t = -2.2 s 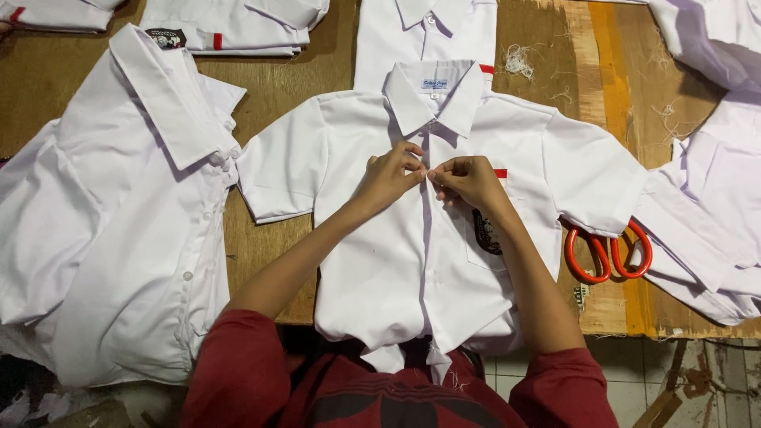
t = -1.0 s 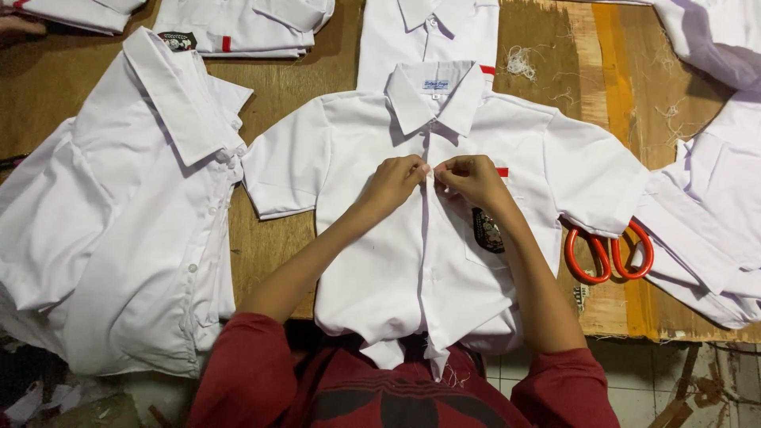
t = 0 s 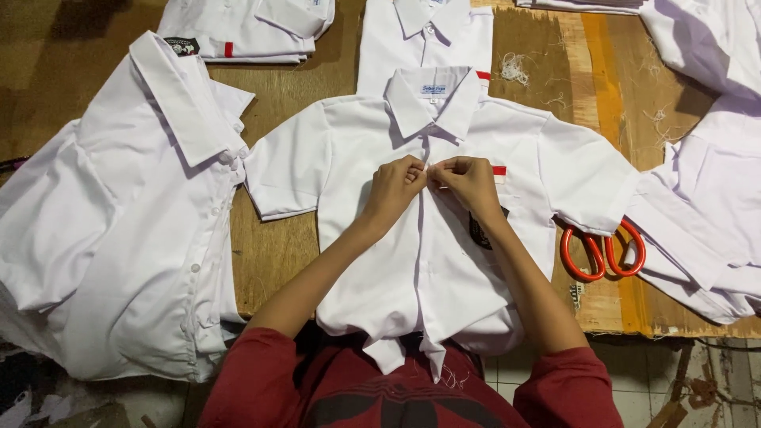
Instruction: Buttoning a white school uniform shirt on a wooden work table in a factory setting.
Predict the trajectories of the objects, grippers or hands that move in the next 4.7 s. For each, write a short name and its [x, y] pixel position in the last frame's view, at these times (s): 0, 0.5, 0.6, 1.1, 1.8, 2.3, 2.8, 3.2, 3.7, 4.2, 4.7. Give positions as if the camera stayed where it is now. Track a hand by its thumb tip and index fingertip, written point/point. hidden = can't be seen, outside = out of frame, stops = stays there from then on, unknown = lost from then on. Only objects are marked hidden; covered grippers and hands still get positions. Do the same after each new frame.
left hand: [425, 174]/[423, 171] [428, 164]/[424, 168] [426, 164]/[424, 170] [425, 165]/[425, 173] [430, 161]/[424, 174] [425, 158]/[424, 176] [428, 164]/[424, 170] [431, 169]/[426, 173] [427, 171]/[424, 178] stops
right hand: [429, 173]/[433, 171] [428, 173]/[430, 170] [428, 174]/[430, 171] [425, 175]/[431, 174] [427, 174]/[431, 174] [429, 172]/[428, 174] [432, 169]/[432, 170] [437, 173]/[435, 174] [435, 176]/[432, 177] [433, 174]/[431, 175] [444, 169]/[440, 164]

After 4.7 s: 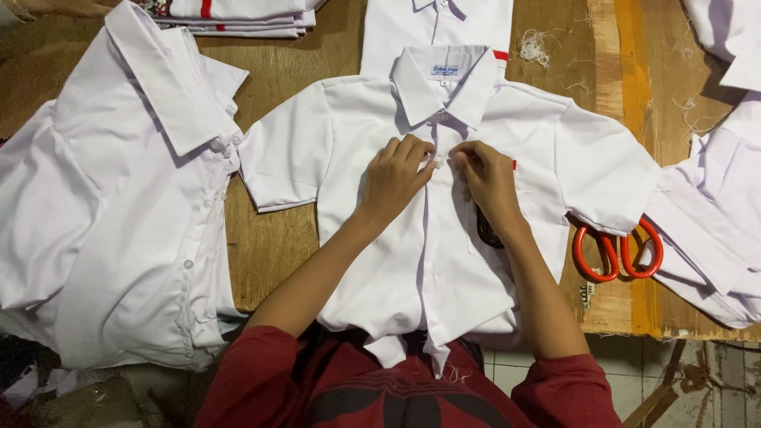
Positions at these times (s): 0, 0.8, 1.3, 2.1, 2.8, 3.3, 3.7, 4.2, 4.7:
white short-sleeved school shirt with flag patch and badge: [433, 212] [435, 215] [434, 222] [435, 205] [431, 169] [433, 174] stops
left hand: [432, 162]/[428, 152] [434, 128]/[443, 117] [454, 96]/[443, 93] [375, 64]/[353, 68] [402, 76]/[409, 55] [420, 160]/[421, 123] [422, 167]/[438, 153] [432, 170]/[427, 171] [424, 158]/[436, 152]
right hand: [455, 162]/[450, 157] [426, 224]/[418, 184] [416, 255]/[403, 219] [526, 87]/[537, 96] [498, 84]/[533, 42] [455, 167]/[461, 136] [430, 171]/[452, 169] [442, 173]/[452, 173] [455, 170]/[456, 166]

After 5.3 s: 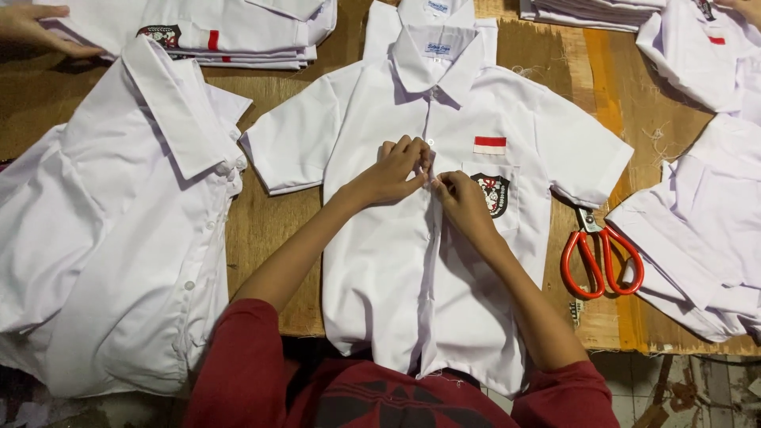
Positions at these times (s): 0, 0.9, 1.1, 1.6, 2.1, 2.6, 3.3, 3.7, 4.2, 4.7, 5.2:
left hand: [427, 177]/[425, 165] [427, 171]/[417, 152] [428, 173]/[418, 153] [438, 165]/[424, 171] [432, 177]/[424, 187] [437, 181]/[429, 190] [431, 178]/[427, 179] [428, 175]/[426, 177] [435, 181]/[429, 177] [432, 177]/[429, 175] [434, 179]/[425, 180]
right hand: [431, 184]/[436, 183] [426, 187]/[435, 184] [429, 187]/[438, 187] [432, 190]/[442, 185] [431, 197]/[438, 186] [431, 200]/[439, 188] [422, 192]/[435, 187] [437, 184]/[434, 182] stops

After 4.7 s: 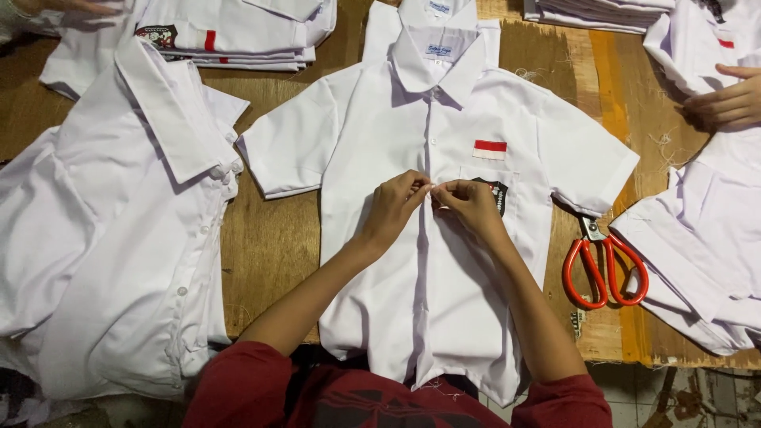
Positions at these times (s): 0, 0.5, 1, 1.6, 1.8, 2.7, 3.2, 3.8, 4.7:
left hand: [430, 187]/[428, 184] [432, 188]/[423, 189] [434, 197]/[426, 191] [430, 196]/[428, 192] [429, 190]/[426, 190] [429, 180]/[421, 194] stops

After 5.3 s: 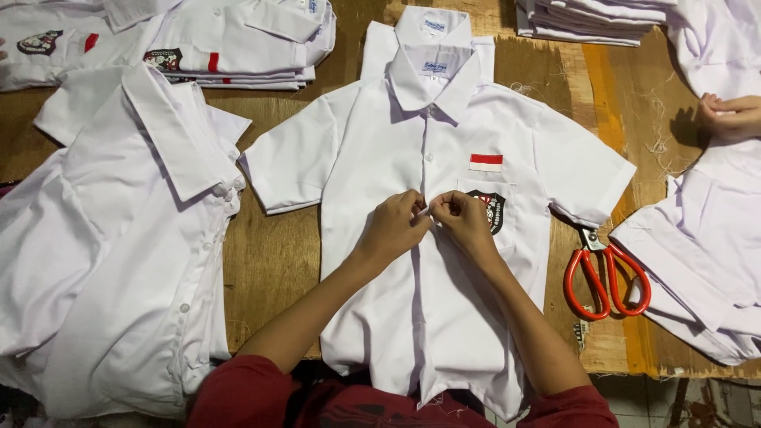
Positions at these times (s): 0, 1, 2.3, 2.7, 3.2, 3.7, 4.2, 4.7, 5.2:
left hand: [423, 217]/[420, 211] [428, 213]/[423, 206] [427, 213]/[421, 211] [426, 215]/[423, 213] [427, 198]/[416, 208] stops

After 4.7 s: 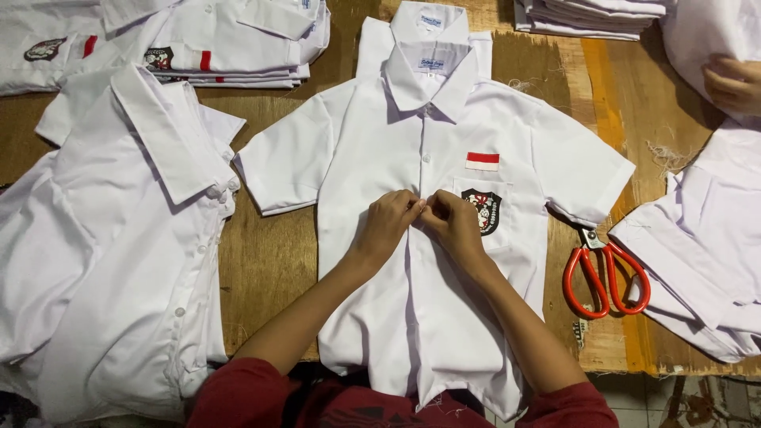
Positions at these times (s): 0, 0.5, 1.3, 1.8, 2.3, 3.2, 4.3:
left hand: [426, 202]/[416, 210] [424, 203]/[418, 205] [419, 210]/[420, 210] [420, 208]/[420, 209] [425, 199]/[415, 203] [416, 199]/[413, 204] [433, 203]/[430, 191]
right hand: [424, 210]/[431, 213] [433, 204]/[431, 207] [431, 208]/[430, 209] [430, 210]/[430, 213] [422, 209]/[427, 212] [417, 214]/[422, 216] [439, 199]/[433, 201]

